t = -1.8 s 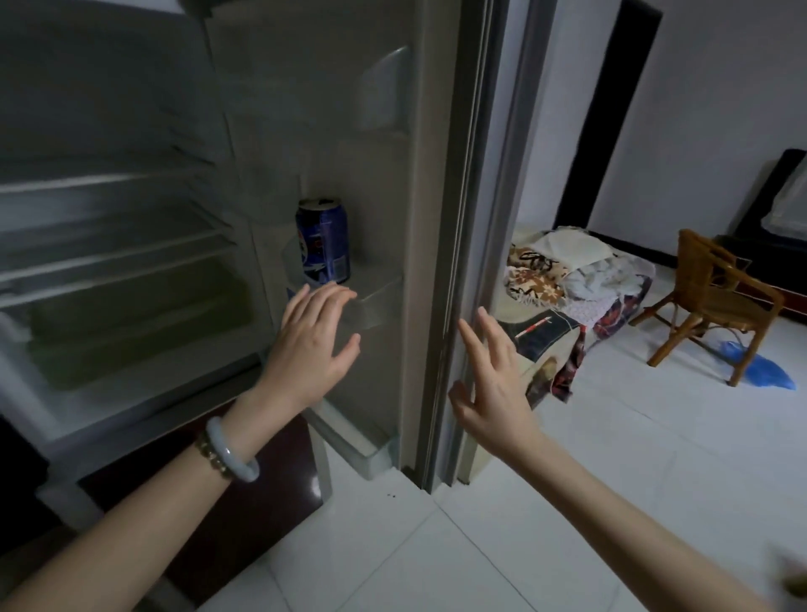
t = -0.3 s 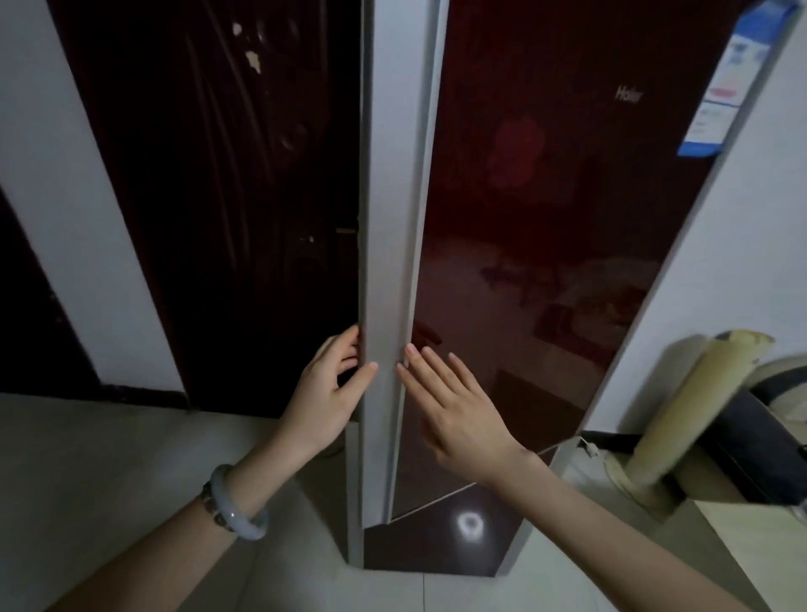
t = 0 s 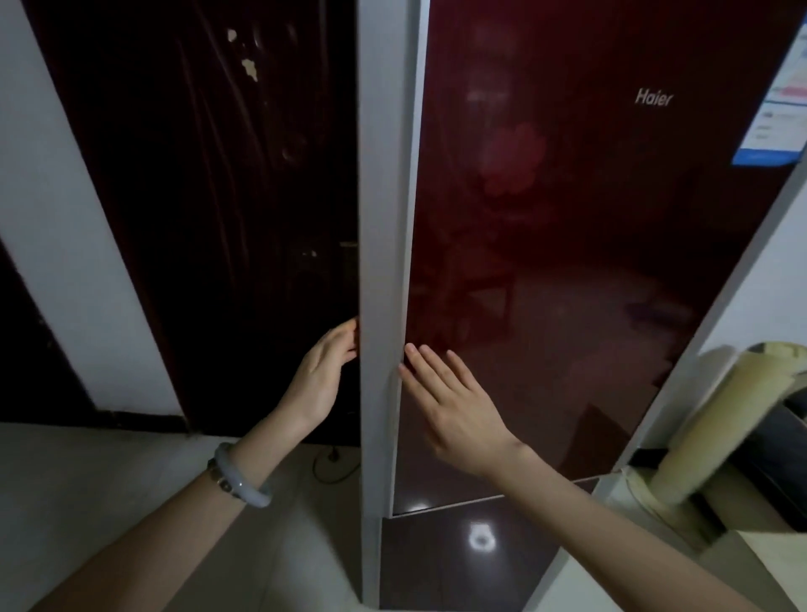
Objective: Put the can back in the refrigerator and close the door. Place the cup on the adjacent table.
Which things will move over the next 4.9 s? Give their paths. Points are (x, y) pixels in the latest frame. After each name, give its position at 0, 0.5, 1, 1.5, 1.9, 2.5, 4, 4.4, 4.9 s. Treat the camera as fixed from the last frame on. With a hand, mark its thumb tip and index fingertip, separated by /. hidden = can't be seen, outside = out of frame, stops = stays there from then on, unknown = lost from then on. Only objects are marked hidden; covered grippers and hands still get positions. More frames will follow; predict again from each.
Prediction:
dark red upper refrigerator door: (567, 233) (552, 229) (560, 237) (526, 317) stops
left hand: (348, 329)/(361, 310) (342, 275)/(361, 275) (376, 298)/(370, 274) (483, 441)/(486, 373) outside unknown
right hand: (433, 426)/(408, 365) (419, 373)/(397, 321) (414, 378)/(396, 325) (554, 468)/(552, 391) outside unknown

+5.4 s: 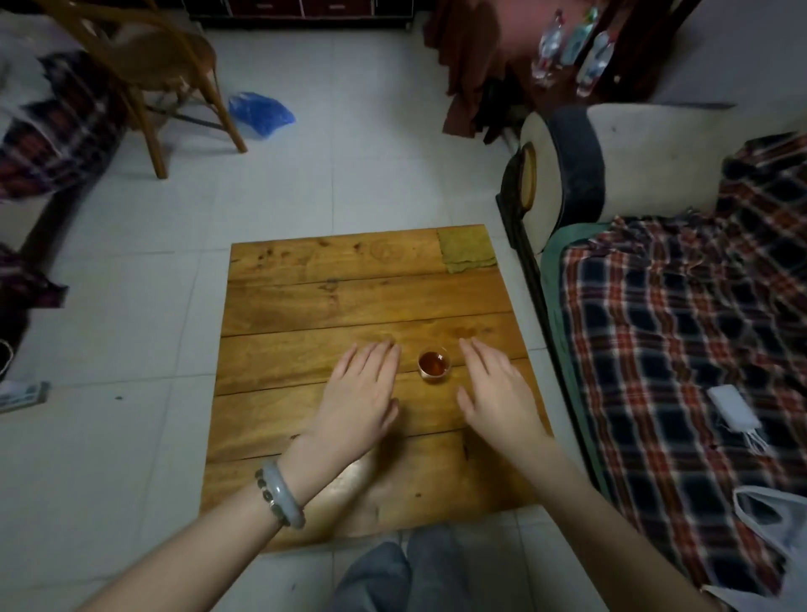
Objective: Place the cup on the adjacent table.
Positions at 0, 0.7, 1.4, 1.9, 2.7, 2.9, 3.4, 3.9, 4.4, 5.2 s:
clear cup of tea: (432, 366) (432, 366) (426, 359) (370, 348) outside outside hidden hidden hidden hidden
left hand: (392, 411)/(393, 353) (434, 383)/(410, 347) (442, 368)/(424, 342) (399, 365)/(362, 328) outside outside unknown
right hand: (459, 386)/(462, 335) (450, 376)/(449, 350) (441, 370)/(433, 351) (404, 361)/(375, 323) outside outside unknown

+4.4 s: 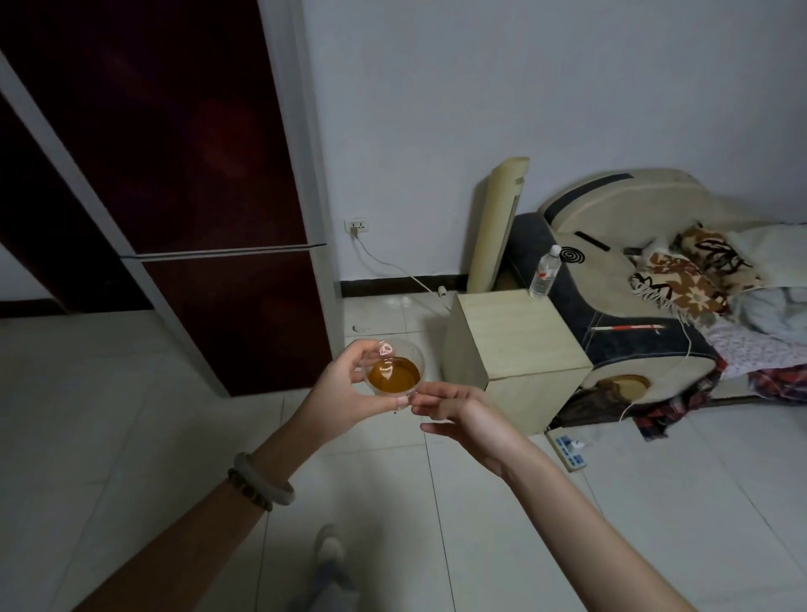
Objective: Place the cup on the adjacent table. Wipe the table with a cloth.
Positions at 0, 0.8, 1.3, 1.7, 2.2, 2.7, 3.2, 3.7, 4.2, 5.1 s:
clear cup of tea: (392, 368) (421, 219) (487, 197) (531, 208) (541, 259) (525, 310) (521, 316) (520, 317) (520, 317) hidden
left hand: (410, 404)/(392, 350) (421, 235)/(428, 213) (484, 210)/(495, 192) (525, 220)/(539, 207) (531, 270)/(549, 257) (516, 317)/(533, 310) (511, 326)/(530, 315) (510, 298)/(530, 291) (532, 234)/(567, 222) (501, 378)/(560, 392)
right hand: (436, 422)/(407, 396) (434, 254)/(424, 239) (493, 235)/(489, 219) (532, 242)/(532, 231) (533, 285)/(539, 280) (518, 324)/(521, 320) (515, 332)/(517, 326) (528, 314)/(539, 317) (549, 241)/(576, 238) (504, 396)/(557, 418)

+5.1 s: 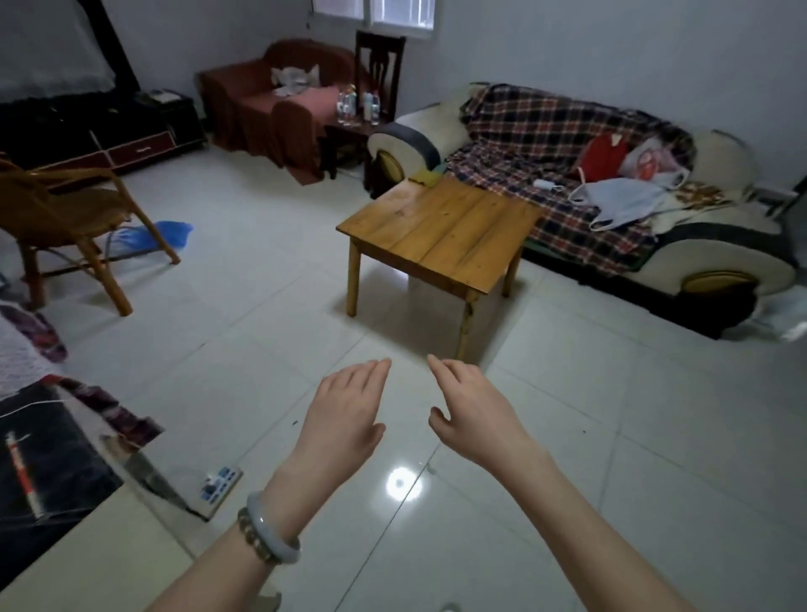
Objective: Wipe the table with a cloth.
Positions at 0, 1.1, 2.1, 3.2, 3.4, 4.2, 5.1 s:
yellow-green cloth: (426, 178) (426, 178) (426, 178) (426, 178) (426, 178) (426, 178) (447, 185)
left hand: (377, 446)/(379, 371) (564, 272)/(573, 234) (562, 188)/(552, 164) (475, 156)/(463, 144) (464, 165)/(451, 155) (433, 186)/(429, 186) (449, 192)/(440, 197)
right hand: (431, 401)/(426, 348) (609, 247)/(609, 219) (581, 161)/(572, 145) (485, 132)/(475, 122) (468, 142)/(458, 135) (435, 181)/(430, 183) (450, 188)/(441, 189)

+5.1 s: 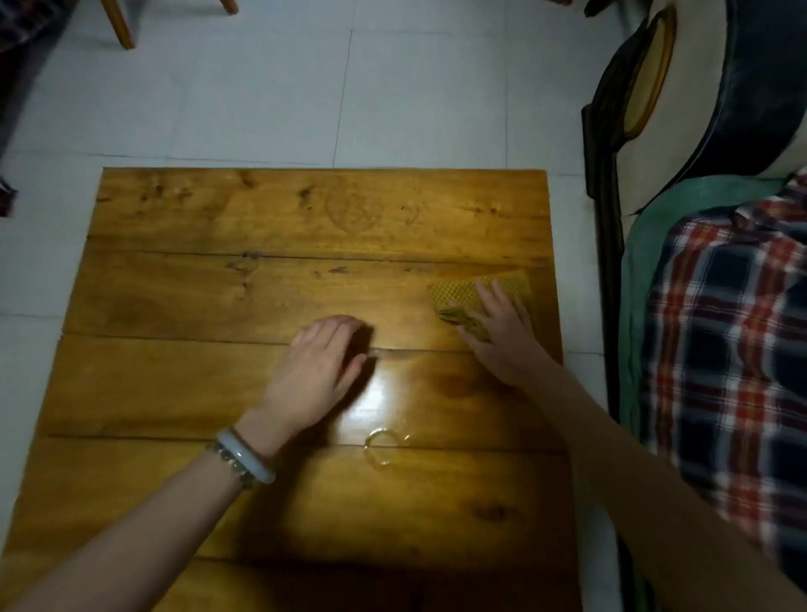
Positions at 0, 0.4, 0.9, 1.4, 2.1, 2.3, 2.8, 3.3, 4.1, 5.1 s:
yellow-green cloth: (480, 303) (482, 410) (493, 466) (396, 473) (369, 481) (426, 536) (317, 533) (293, 414) (329, 517) (380, 536)
left hand: (363, 357)/(358, 330) (321, 498)/(313, 444) (330, 588)/(302, 489) (328, 597)/(284, 479) (327, 598)/(288, 481) (309, 591)/(272, 483) (233, 575)/(222, 510) (218, 582)/(196, 522) (223, 579)/(208, 512) (180, 582)/(179, 519)
right hand: (458, 326)/(451, 295) (469, 460)/(464, 394) (454, 496)/(465, 443) (372, 530)/(349, 476) (355, 548)/(323, 491) (439, 608)/(390, 560) (316, 611)/(276, 558) (249, 455)/(239, 399) (320, 589)/(284, 534) (387, 600)/(335, 556)

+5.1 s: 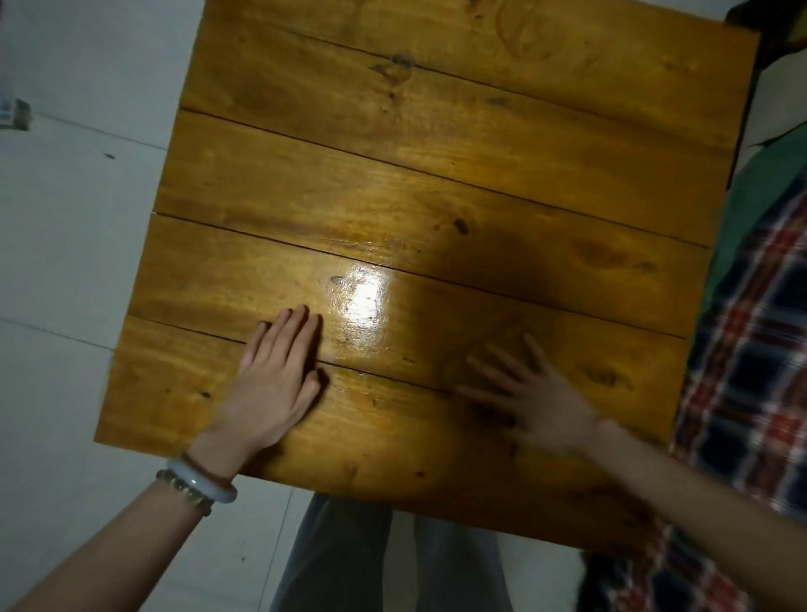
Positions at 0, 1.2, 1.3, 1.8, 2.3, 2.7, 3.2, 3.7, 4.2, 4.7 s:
yellow-green cloth: (498, 372) (443, 362) (476, 385) (444, 317) (436, 364) (436, 364) (519, 297) (670, 124) (694, 66) (699, 62)
left hand: (319, 367)/(312, 316) (358, 346)/(343, 294) (363, 352)/(351, 299) (364, 351)/(355, 294) (378, 344)/(382, 307) (394, 327)/(394, 304) (476, 256)/(482, 236) (636, 70)/(634, 66) (673, 1)/outside (700, 72)/(678, 25)
right hand: (492, 425)/(452, 381) (416, 416)/(394, 364) (468, 437)/(436, 388) (397, 341)/(405, 284) (418, 416)/(409, 380) (485, 340)/(499, 330) (575, 273)/(581, 267) (730, 96)/(732, 95) (762, 42)/(763, 41) (706, 75)/(719, 48)

